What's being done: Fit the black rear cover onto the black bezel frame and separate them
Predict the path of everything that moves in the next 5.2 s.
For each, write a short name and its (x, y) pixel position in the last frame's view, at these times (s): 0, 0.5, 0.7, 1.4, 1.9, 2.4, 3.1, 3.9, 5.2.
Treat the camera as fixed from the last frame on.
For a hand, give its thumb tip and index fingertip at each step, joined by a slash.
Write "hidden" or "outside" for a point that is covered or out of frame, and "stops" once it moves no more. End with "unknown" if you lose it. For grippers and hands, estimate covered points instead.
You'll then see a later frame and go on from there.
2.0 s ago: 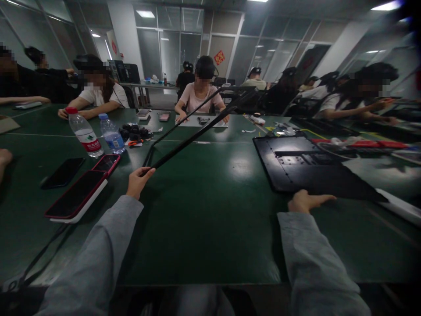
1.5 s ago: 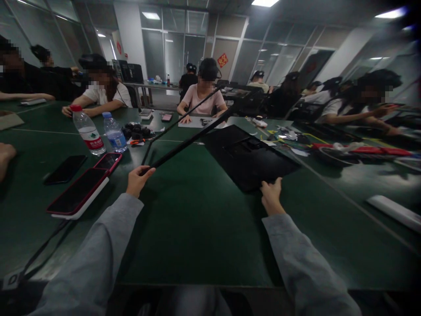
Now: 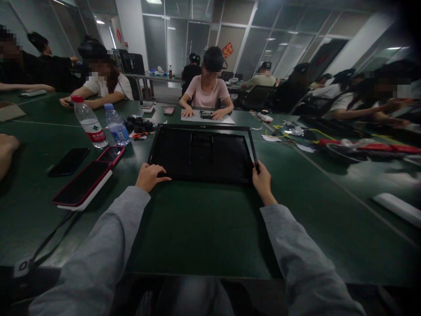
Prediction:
black rectangular bezel frame: (203, 152) (203, 154) (203, 154) (200, 155) (200, 153) (199, 155) (199, 155) (200, 162) (296, 161)
black plastic rear cover: (203, 154) (203, 154) (203, 154) (201, 157) (200, 155) (199, 156) (199, 156) (200, 162) (296, 162)
left hand: (172, 178)/(165, 174) (172, 180)/(165, 176) (172, 179)/(165, 176) (150, 164)/(148, 160) (148, 164)/(147, 160) (151, 160)/(145, 155) (168, 165)/(164, 156) (148, 159)/(146, 158) unknown
right hand: (254, 168)/(254, 161) (252, 168)/(252, 162) (252, 169)/(252, 163) (248, 168)/(249, 160) (249, 167)/(250, 159) (248, 166)/(254, 156) (218, 170)/(224, 155) (252, 177)/(252, 167) (313, 192)/(340, 197)

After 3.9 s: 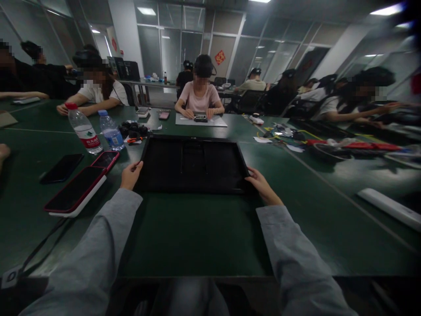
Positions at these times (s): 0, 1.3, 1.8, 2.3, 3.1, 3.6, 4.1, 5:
black rectangular bezel frame: (193, 164) (284, 160) (279, 149) (271, 134) (199, 143) (194, 160) (195, 165) (198, 166)
black plastic rear cover: (193, 164) (285, 161) (290, 163) (298, 165) stops
right hand: (244, 178)/(244, 168) (301, 189)/(326, 193) unknown

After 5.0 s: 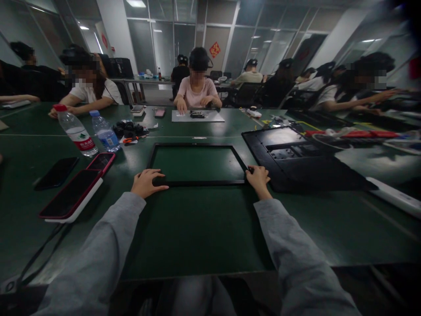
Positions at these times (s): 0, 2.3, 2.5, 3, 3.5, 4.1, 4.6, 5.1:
black rectangular bezel frame: (196, 163) (190, 116) (192, 120) (202, 148) (201, 153) (198, 157) (195, 157) (195, 157)
black plastic rear cover: (296, 157) (246, 148) (216, 150) (198, 155) (199, 157) (199, 157) (195, 158) (195, 158)
left hand: (168, 186)/(165, 177) (151, 162)/(146, 162) (152, 165)/(147, 164) (161, 173)/(156, 170) (165, 180)/(161, 175) (165, 180)/(163, 176) (147, 167)/(145, 162) (145, 167)/(143, 165)
right hand: (247, 171)/(248, 167) (252, 167)/(275, 163) (245, 166)/(254, 156) (260, 153)/(253, 152) (253, 167)/(255, 157) (250, 168)/(251, 160) (246, 166)/(247, 158) (247, 164)/(248, 157)

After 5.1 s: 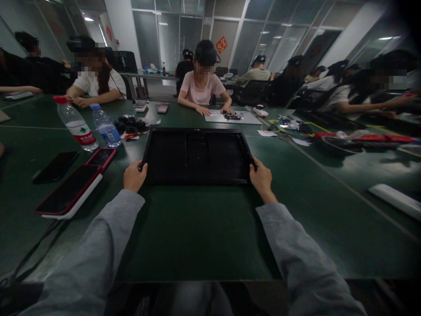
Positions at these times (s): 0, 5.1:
black plastic rear cover: (197, 156) (302, 163)
right hand: (252, 165)/(253, 158) (241, 168)/(245, 162)

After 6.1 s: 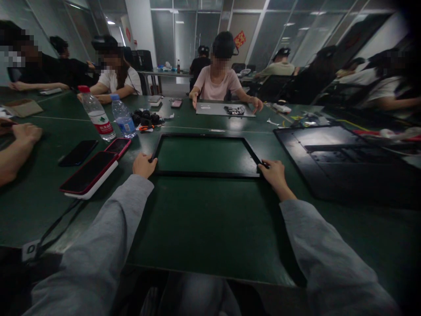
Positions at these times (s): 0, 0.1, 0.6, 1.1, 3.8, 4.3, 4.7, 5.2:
black rectangular bezel frame: (207, 155) (206, 155) (207, 155) (205, 154) (216, 126) (211, 146) (208, 150) (207, 147)
black plastic rear cover: (338, 161) (338, 161) (338, 161) (338, 161) (338, 161) (338, 161) (338, 161) (207, 147)
left hand: (156, 159)/(154, 158) (156, 159)/(154, 158) (160, 158)/(157, 151) (179, 175)/(175, 170) (166, 158)/(161, 154) (168, 166)/(162, 161) (168, 171)/(162, 166) (152, 156)/(150, 150)
right hand: (259, 164)/(259, 162) (260, 164)/(260, 162) (260, 166)/(258, 158) (262, 166)/(258, 157) (287, 149)/(278, 149) (265, 158)/(266, 150) (261, 163)/(262, 154) (262, 162)/(262, 153)

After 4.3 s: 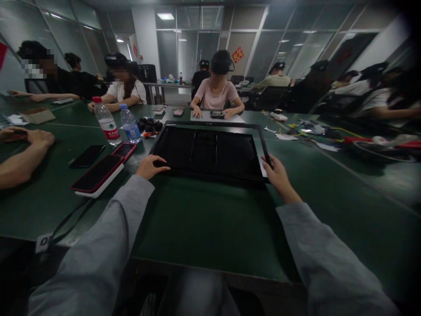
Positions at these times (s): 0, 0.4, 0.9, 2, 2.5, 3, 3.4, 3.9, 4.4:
black rectangular bezel frame: (210, 150) (208, 154) (206, 151) (205, 153) (205, 155) (205, 155) (205, 155) (211, 161) (211, 162)
black plastic rear cover: (206, 154) (206, 154) (206, 152) (205, 154) (205, 155) (205, 155) (205, 155) (211, 162) (211, 163)
left hand: (170, 168)/(165, 164) (170, 173)/(164, 169) (156, 159)/(153, 154) (157, 158)/(154, 157) (154, 154)/(151, 151) (178, 165)/(178, 155) (156, 156)/(151, 149) (158, 158)/(154, 160) (160, 156)/(154, 158)
right hand: (260, 162)/(262, 155) (257, 167)/(258, 158) (258, 166)/(258, 157) (259, 166)/(261, 159) (262, 161)/(268, 152) (232, 165)/(238, 153) (255, 164)/(263, 157) (266, 167)/(267, 155) (261, 167)/(262, 157)

